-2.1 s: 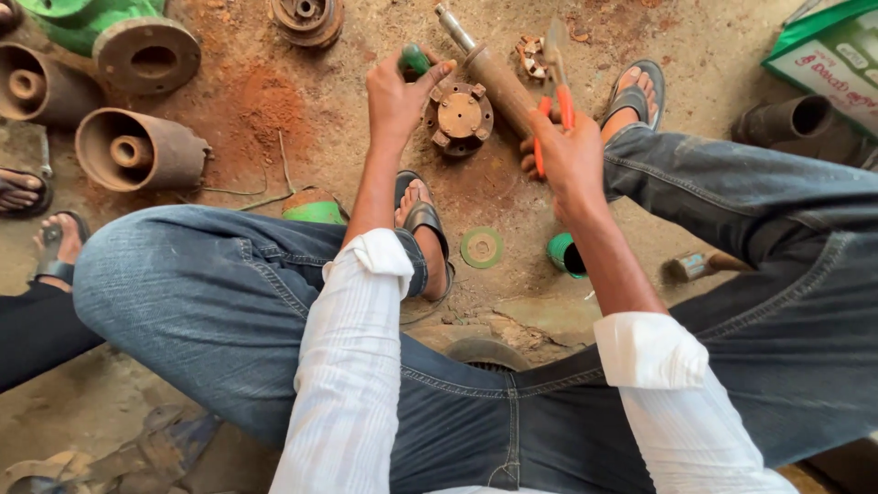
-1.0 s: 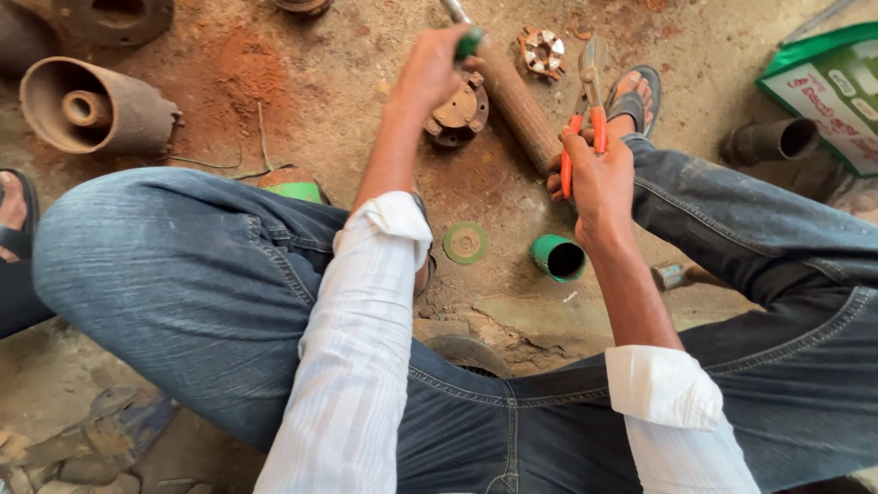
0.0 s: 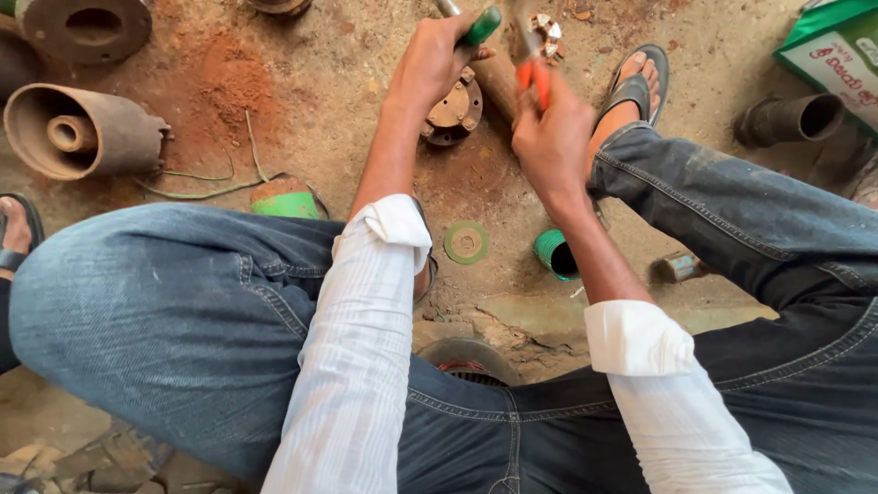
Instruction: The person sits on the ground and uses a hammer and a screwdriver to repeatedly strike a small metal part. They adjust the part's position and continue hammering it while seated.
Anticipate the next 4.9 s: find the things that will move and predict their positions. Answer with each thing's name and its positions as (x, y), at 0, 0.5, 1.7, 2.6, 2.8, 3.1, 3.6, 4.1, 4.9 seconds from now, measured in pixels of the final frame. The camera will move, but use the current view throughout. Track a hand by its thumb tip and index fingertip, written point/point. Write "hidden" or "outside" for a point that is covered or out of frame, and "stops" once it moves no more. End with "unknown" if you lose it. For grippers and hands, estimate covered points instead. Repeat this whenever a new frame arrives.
green-handled screwdriver: (472, 37) (472, 35) (435, 33) (422, 31) (429, 41) (418, 36) (432, 43) (450, 33) (453, 35)
orange-handled metal snips: (530, 55) (559, 38) (579, 58) (572, 61) (572, 60) (551, 42) (457, 51) (497, 15) (519, 33)
left hand: (481, 41)/(487, 23) (483, 44)/(487, 23) (454, 29)/(454, 13) (421, 40)/(437, 22) (429, 44)/(444, 27) (420, 51)/(438, 34) (426, 52)/(435, 15) (436, 57)/(452, 24) (435, 49)/(454, 20)
right hand: (525, 84)/(530, 62) (538, 73)/(544, 54) (564, 67)/(559, 72) (554, 80)/(550, 79) (553, 77)/(547, 80) (524, 77)/(537, 59) (459, 82)/(469, 53) (485, 51)/(500, 30) (501, 60)/(509, 50)

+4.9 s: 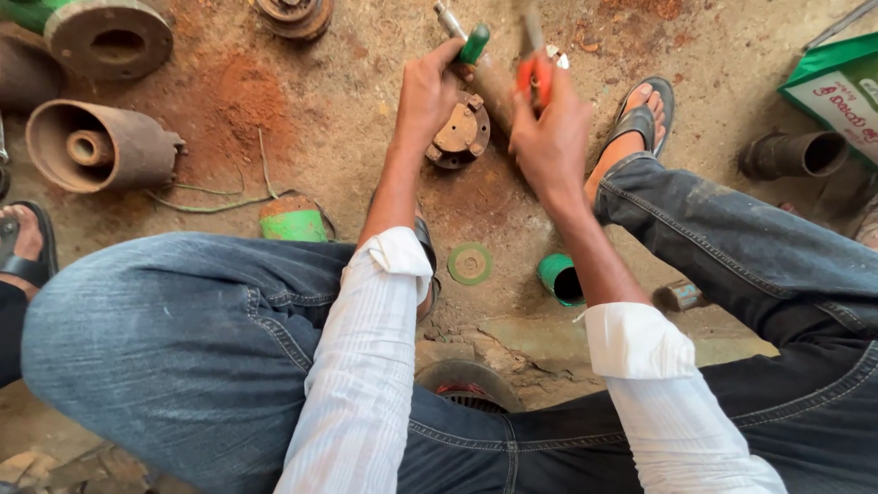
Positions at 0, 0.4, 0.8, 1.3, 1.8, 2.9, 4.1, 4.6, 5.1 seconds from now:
green-handled screwdriver: (468, 55) (476, 59) (479, 64) (478, 63) (461, 33) (482, 54) (486, 55) (491, 45) (496, 51)
orange-handled metal snips: (535, 60) (558, 46) (513, 65) (546, 58) (581, 45) (551, 62) (553, 57) (546, 62) (548, 68)
left hand: (449, 67)/(469, 40) (458, 70)/(473, 50) (457, 69)/(475, 54) (458, 74)/(475, 58) (447, 43)/(464, 28) (461, 59)/(483, 47) (470, 61)/(484, 50) (477, 45)/(487, 39) (479, 55)/(500, 39)
right hand: (516, 86)/(524, 76) (532, 73)/(548, 48) (504, 101)/(516, 78) (523, 79)/(527, 69) (554, 62)/(562, 54) (531, 81)/(542, 69) (530, 82)/(542, 65) (531, 66)/(536, 66) (525, 80)/(538, 66)

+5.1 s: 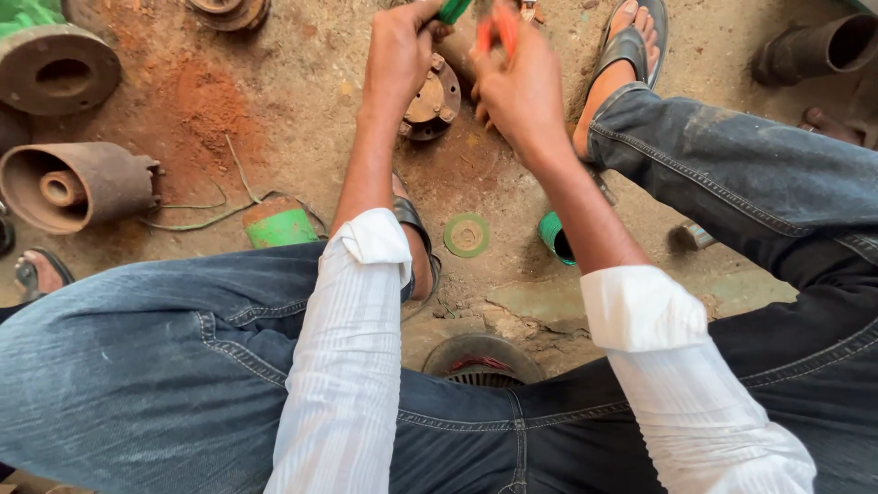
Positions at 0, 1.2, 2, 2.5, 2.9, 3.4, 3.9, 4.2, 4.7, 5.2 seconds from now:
green-handled screwdriver: (449, 14) (472, 110) (494, 176) (503, 179) (500, 181) (510, 177) (504, 176) stops
orange-handled metal snips: (499, 22) (575, 84) (595, 202) (597, 210) (596, 215) (572, 210) (582, 226) (583, 217) (524, 212) (582, 222)
left hand: (431, 23)/outside (458, 116)/(476, 106) (495, 196)/(513, 182) (502, 196)/(514, 185) (498, 189)/(511, 180) (516, 191)/(519, 181) (512, 189)/(513, 179) (509, 189)/(510, 178) stops
right hand: (476, 42)/(489, 22) (551, 89)/(547, 89) (568, 206)/(563, 209) (569, 211)/(565, 215) (568, 215)/(567, 213) (543, 222)/(547, 215) (552, 227)/(548, 223) (552, 223)/(557, 213) (518, 220)/(519, 209) (542, 227)/(553, 219)

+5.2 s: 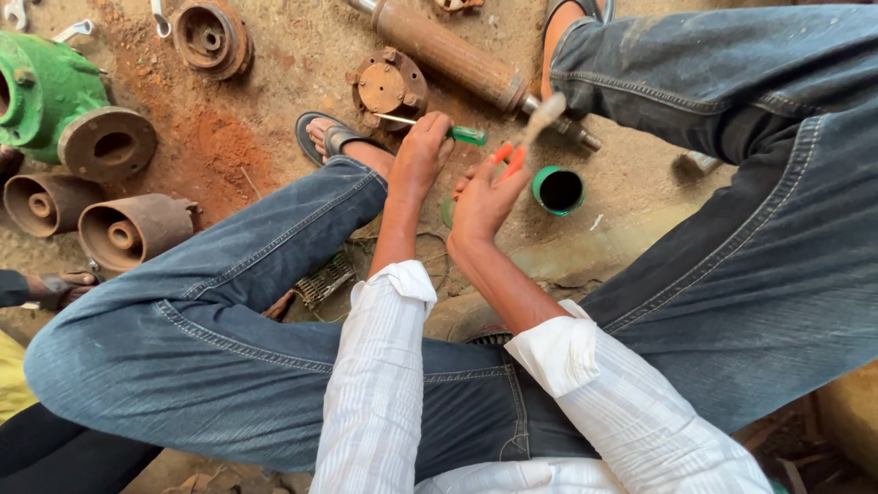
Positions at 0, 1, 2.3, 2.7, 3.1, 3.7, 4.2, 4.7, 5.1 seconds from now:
green-handled screwdriver: (438, 129) (451, 121) (448, 116) (472, 127) (468, 124) (433, 127) (403, 131) (330, 104) (345, 86)
orange-handled metal snips: (523, 144) (515, 132) (496, 94) (484, 80) (480, 80) (470, 70) (390, 74) outside (409, 13)
round rusty flanged metal part: (387, 89) (387, 89) (387, 89) (399, 89) (398, 92) (387, 92) (374, 109) stops
left hand: (449, 141)/(445, 127) (460, 133)/(461, 118) (437, 129)/(425, 94) (402, 129)/(372, 118) (399, 125)/(381, 123) (374, 120)/(342, 97) (432, 129)/(435, 107) (353, 83)/(346, 87) (365, 66)/(360, 70)
right hand: (481, 159)/(497, 151) (486, 140)/(501, 132) (468, 109)/(471, 110) (458, 102)/(462, 108) (454, 106)/(459, 110) (449, 97)/(455, 102) (384, 114)/(392, 90) (386, 41)/outside (409, 77)/(420, 15)

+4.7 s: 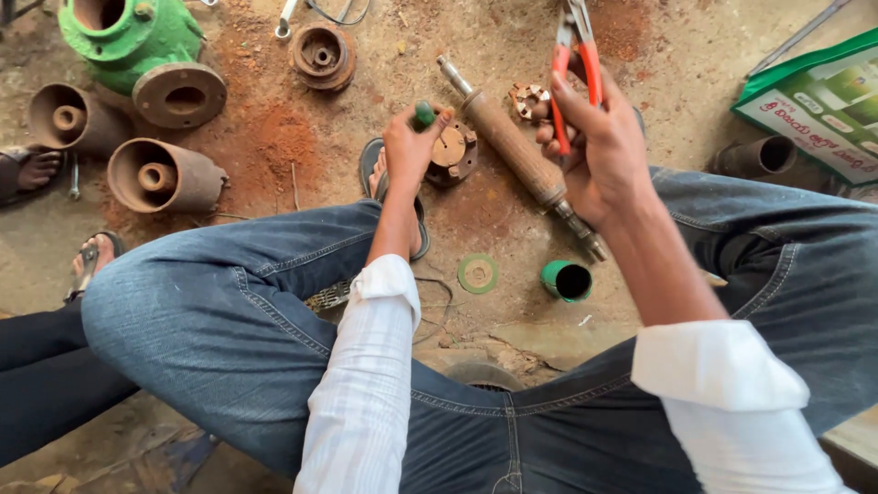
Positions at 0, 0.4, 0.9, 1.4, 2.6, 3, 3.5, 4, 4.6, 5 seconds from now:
green-handled screwdriver: (424, 119) (436, 114) (423, 119) (440, 131) (478, 142) (471, 147) (446, 107) (424, 113) (408, 107) (408, 117)
orange-handled metal snips: (573, 44) (552, 85) (574, 96) (574, 100) (496, 142) (492, 152) (557, 113) (566, 145) (563, 136) (565, 135)
left hand: (454, 113)/(441, 114) (461, 108)/(453, 109) (438, 125)/(447, 113) (447, 139)/(459, 127) (480, 141)/(491, 127) (475, 149)/(484, 133) (468, 102)/(463, 114) (447, 108)/(435, 117) (425, 98)/(421, 102) (426, 108)/(420, 105)
right hand: (558, 90)/(563, 58) (535, 124)/(551, 91) (547, 131)/(569, 110) (546, 131)/(569, 113) (502, 177)/(505, 166) (504, 184)/(505, 172) (529, 138)/(529, 140) (544, 153)/(541, 160) stops

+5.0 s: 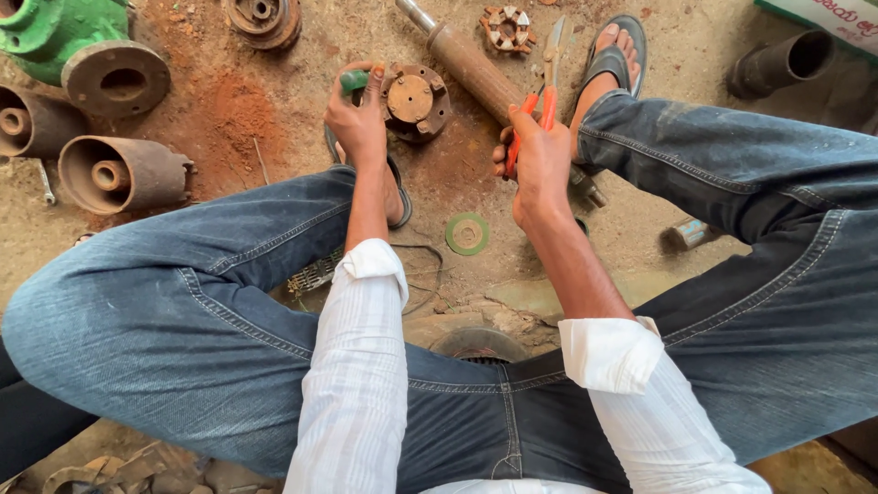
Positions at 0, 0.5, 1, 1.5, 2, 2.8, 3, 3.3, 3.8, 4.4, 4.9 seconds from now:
green-handled screwdriver: (361, 85) (376, 96) (395, 83) (396, 89) (333, 104) (354, 79) (328, 99) (335, 133) (328, 82) (321, 46) (340, 87)
orange-handled metal snips: (542, 91) (502, 73) (419, 100) (424, 110) (469, 73) (480, 92) (484, 95) stops
left hand: (379, 71)/(372, 68) (394, 86)/(388, 72) (404, 90)/(396, 67) (406, 85)/(396, 63) (348, 90)/(346, 87) (365, 72)/(367, 67) (329, 87)/(330, 87) (321, 124)/(327, 123) (339, 74)/(336, 75) (328, 35)/(331, 39) (348, 75)/(348, 80)
right hand: (515, 109)/(515, 116) (480, 107)/(480, 105) (439, 136)/(437, 115) (436, 135)/(435, 119) (454, 106)/(451, 108) (467, 116)/(470, 127) (468, 115)/(471, 130) stops

